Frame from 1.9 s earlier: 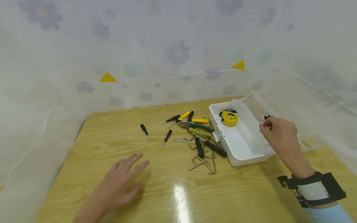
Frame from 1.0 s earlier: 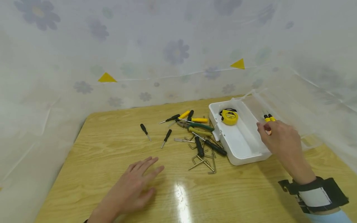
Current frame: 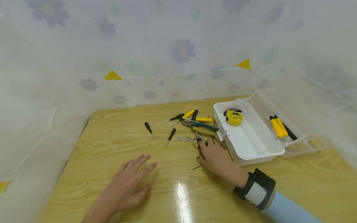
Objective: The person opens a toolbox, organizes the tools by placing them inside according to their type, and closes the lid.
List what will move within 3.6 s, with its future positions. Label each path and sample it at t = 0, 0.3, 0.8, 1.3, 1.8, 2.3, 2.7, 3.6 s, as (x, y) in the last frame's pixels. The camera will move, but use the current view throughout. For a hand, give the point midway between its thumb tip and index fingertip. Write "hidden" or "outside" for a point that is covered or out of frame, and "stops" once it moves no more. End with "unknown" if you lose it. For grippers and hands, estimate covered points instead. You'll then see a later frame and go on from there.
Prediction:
large black screwdriver: (207, 146) (182, 154) (194, 144) (210, 133) (247, 122) (266, 124) (267, 123) (265, 116)
large black screwdriver: (200, 142) (199, 146) (197, 154) stops
small clear-handled screwdriver: (186, 139) (170, 158) (171, 175) stops
brass hex key: (197, 166) (198, 182) (199, 176) stops
left hand: (155, 175) (154, 175) (152, 174) (151, 174) (164, 177) (171, 179) (169, 179) unknown
right hand: (201, 150) (190, 157) (201, 150) (218, 141) (254, 130) (271, 132) (269, 130) unknown

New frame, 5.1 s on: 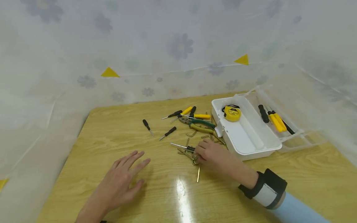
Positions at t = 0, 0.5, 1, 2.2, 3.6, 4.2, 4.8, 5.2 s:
large black screwdriver: (192, 149) (192, 149) (192, 149) (194, 150) (242, 122) (264, 125) (263, 119) (256, 113)
small clear-handled screwdriver: (196, 155) (245, 126) (269, 123) (262, 124) (262, 124) hidden hidden hidden
left hand: (148, 170) (162, 173) (177, 180) (153, 175) (142, 174) (168, 174) (177, 178) (177, 178)
right hand: (201, 156) (246, 128) (273, 127) (204, 152) (254, 136) (273, 135) (269, 129) (261, 121)

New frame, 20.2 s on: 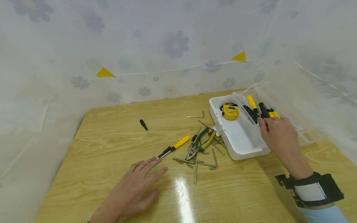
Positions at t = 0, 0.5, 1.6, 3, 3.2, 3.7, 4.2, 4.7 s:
yellow screwdriver with black collar: (177, 146) (177, 146) (177, 146) (187, 150) (181, 151) (178, 154) stops
small black screwdriver: (163, 153) (163, 153) (161, 156) (183, 162) (178, 167) (232, 134) (264, 118) (262, 124)
left hand: (165, 180) (163, 180) (149, 178) (150, 175) (149, 173) (146, 174) (154, 175) (154, 176)
right hand: (264, 123) (260, 125) (166, 152) (181, 170) (179, 169) (229, 131) (267, 124) (263, 129)

